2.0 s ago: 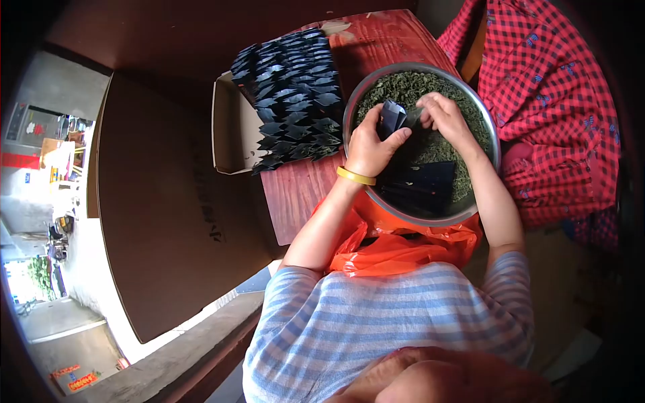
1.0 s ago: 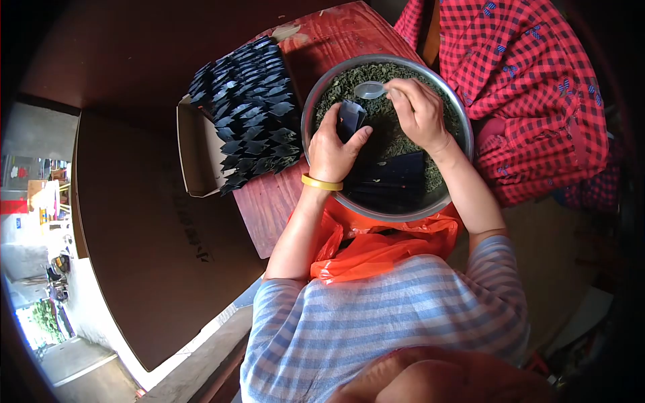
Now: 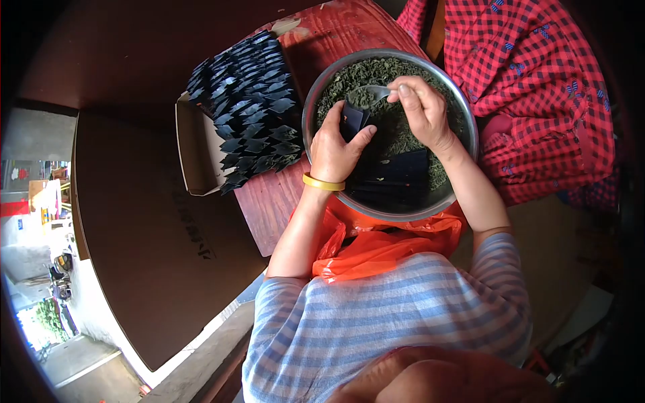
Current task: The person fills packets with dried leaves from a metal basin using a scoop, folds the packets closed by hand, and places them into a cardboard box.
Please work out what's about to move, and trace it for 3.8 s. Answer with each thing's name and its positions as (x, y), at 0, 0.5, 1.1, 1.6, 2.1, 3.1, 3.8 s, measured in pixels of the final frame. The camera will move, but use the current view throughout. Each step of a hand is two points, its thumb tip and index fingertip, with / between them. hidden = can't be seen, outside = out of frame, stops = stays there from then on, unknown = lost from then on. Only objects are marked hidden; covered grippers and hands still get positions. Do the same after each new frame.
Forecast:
small clear plastic scoop: (374, 94) (374, 97) hidden hidden hidden hidden (375, 122)
black foil tea packet: (354, 121) (353, 119) (361, 122) (360, 121) (359, 123) (363, 121) (368, 120)
left hand: (372, 130)/(341, 103) (372, 129)/(342, 102) (374, 134)/(347, 104) (368, 131)/(358, 112) (364, 126)/(357, 111) (358, 120)/(355, 111) (357, 119)/(355, 112)
right hand: (403, 87)/(392, 87) (391, 90)/(390, 86) (366, 130)/(365, 115) (380, 118)/(377, 111) (379, 113)/(375, 105) (362, 114)/(370, 125) (434, 71)/(398, 65)

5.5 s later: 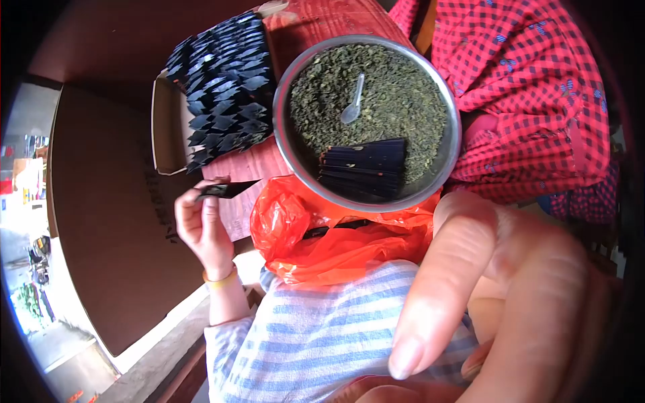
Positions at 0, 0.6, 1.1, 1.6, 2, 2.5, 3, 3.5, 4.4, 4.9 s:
black foil tea packet: (226, 189) (231, 185) (157, 115) (182, 103) hidden hidden hidden hidden hidden hidden
black foil tea packet: hidden hidden hidden hidden hidden hidden (390, 159) (392, 149) (332, 93) (334, 92)
left hand: (218, 195)/(210, 190) (229, 193)/(228, 195) (158, 129)/(157, 131) (185, 100)/(184, 100) (169, 98)/(168, 93) (375, 148)/(378, 143) (378, 158)/(377, 157) (372, 153)/(368, 147) (322, 104)/(313, 103) (323, 97)/(323, 87)
right hand: (510, 344)/(510, 328) (563, 305)/(560, 299) (532, 291)/(526, 281) (384, 232)/(366, 231) (444, 374)/(416, 383) (356, 62)/(340, 57) (342, 82)/(330, 78) (348, 80)/(337, 75) (355, 78)/(347, 68) (344, 101)/(344, 93)

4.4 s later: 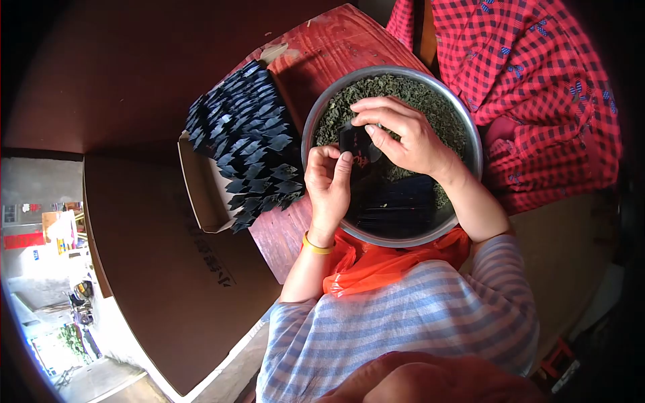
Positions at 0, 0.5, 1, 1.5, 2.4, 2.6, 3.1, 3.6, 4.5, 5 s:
small clear plastic scoop: (375, 151) (375, 151) (375, 151) (375, 151) (375, 151) (374, 143) (382, 123) (391, 99) (358, 140) hidden
left hand: (348, 156)/(339, 157) (348, 155)/(345, 143) (353, 163)/(352, 141) (357, 163)/(338, 136) (358, 162)/(328, 135) stops
right hand: (373, 130)/(364, 122) (367, 155)/(366, 146) (365, 171)/(367, 159) (372, 158)/(368, 150) (370, 129)/(368, 126) (370, 131)/(368, 127) (366, 101)/(364, 93) (392, 80)/(386, 92) (369, 145)/(374, 139) (373, 109)/(373, 107)

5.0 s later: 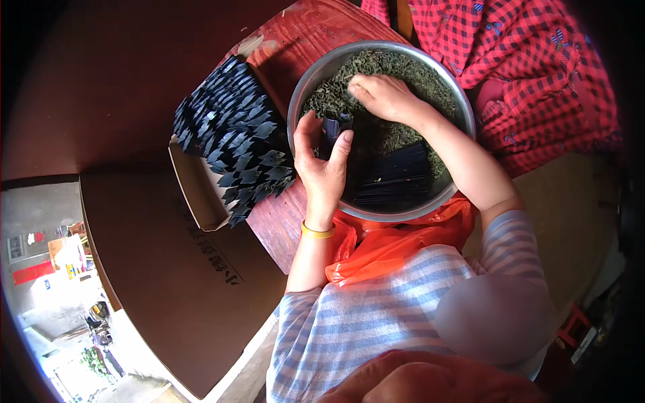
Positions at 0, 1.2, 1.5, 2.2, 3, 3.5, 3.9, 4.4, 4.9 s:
small clear plastic scoop: hidden (331, 114) (330, 118) (355, 79) stops
black foil tea packet: (335, 131) (331, 133) (331, 133) (326, 129) (321, 126) (331, 121) (332, 118) (347, 136) (345, 128)
left hand: (349, 133)/(312, 114) (349, 134)/(312, 111) (348, 134)/(314, 112) (335, 134)/(308, 114) (329, 130)/(327, 118) (331, 128)/(325, 111) (326, 130)/(321, 116) (359, 142)/(346, 117) (352, 136)/(343, 118)
right hand: (354, 85)/(355, 83) (345, 121)/(351, 113) (346, 120)/(349, 111) (350, 113)/(341, 102) (347, 116)/(335, 93) (345, 127)/(330, 100) (349, 127)/(332, 102) (368, 135)/(363, 129) (368, 121)/(355, 113)

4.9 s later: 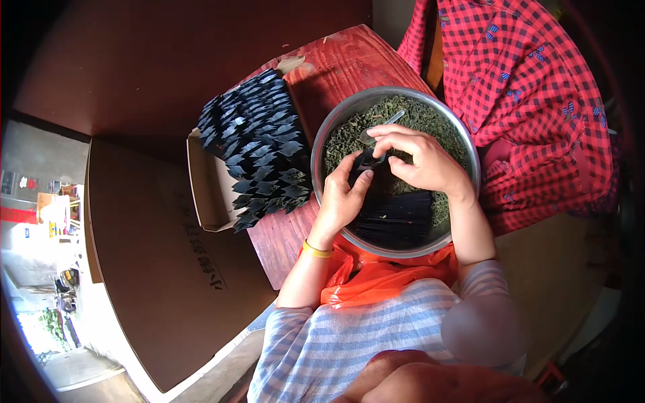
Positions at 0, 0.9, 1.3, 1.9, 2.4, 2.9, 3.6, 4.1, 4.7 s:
black foil tea packet: (367, 163) (385, 126) (379, 127) (378, 124) (378, 128) (376, 130) (368, 161) (360, 163) (377, 189)
left hand: (371, 172)/(366, 154) (357, 165)/(348, 145) (361, 168)/(354, 150) (364, 170)/(361, 155) (365, 170)/(361, 153) (362, 167)/(359, 152) (365, 170)/(357, 155) (360, 165)/(362, 159) (363, 169)/(366, 162)
right hand: (389, 161)/(380, 152) (383, 125)/(388, 110) (381, 124)/(384, 108) (380, 124)/(381, 109) (379, 127)/(383, 113) (380, 128)/(383, 114) (370, 163)/(367, 149) (366, 161)/(367, 152) (366, 154)/(372, 150)

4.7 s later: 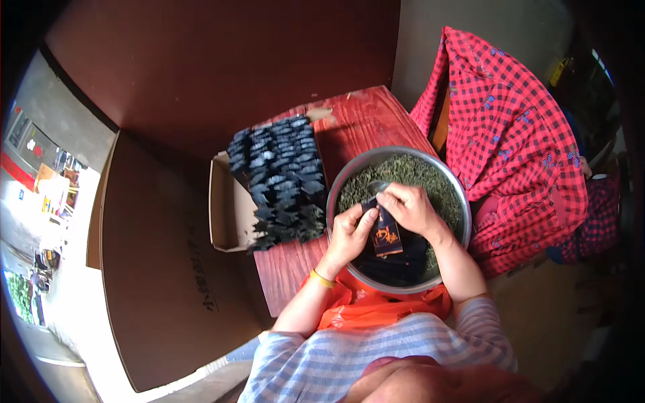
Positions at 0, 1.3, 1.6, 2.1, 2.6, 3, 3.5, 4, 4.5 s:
black foil tea packet: (384, 229) (237, 175) (234, 170) hidden hidden hidden hidden hidden hidden
left hand: (374, 211)/(377, 206) (243, 179)/(235, 165) (242, 176)/(233, 159) (405, 245)/(407, 237) (402, 252)/(399, 249) (402, 258)/(399, 254) (402, 256)/(400, 253) (392, 256)/(401, 253) (396, 250)/(398, 248)
right hand: (379, 198)/(384, 196) (380, 196)/(383, 201) (381, 195)/(384, 200) (388, 187)/(387, 190) (385, 191)/(385, 192) (383, 190)/(383, 191) (381, 193)/(382, 194) stops

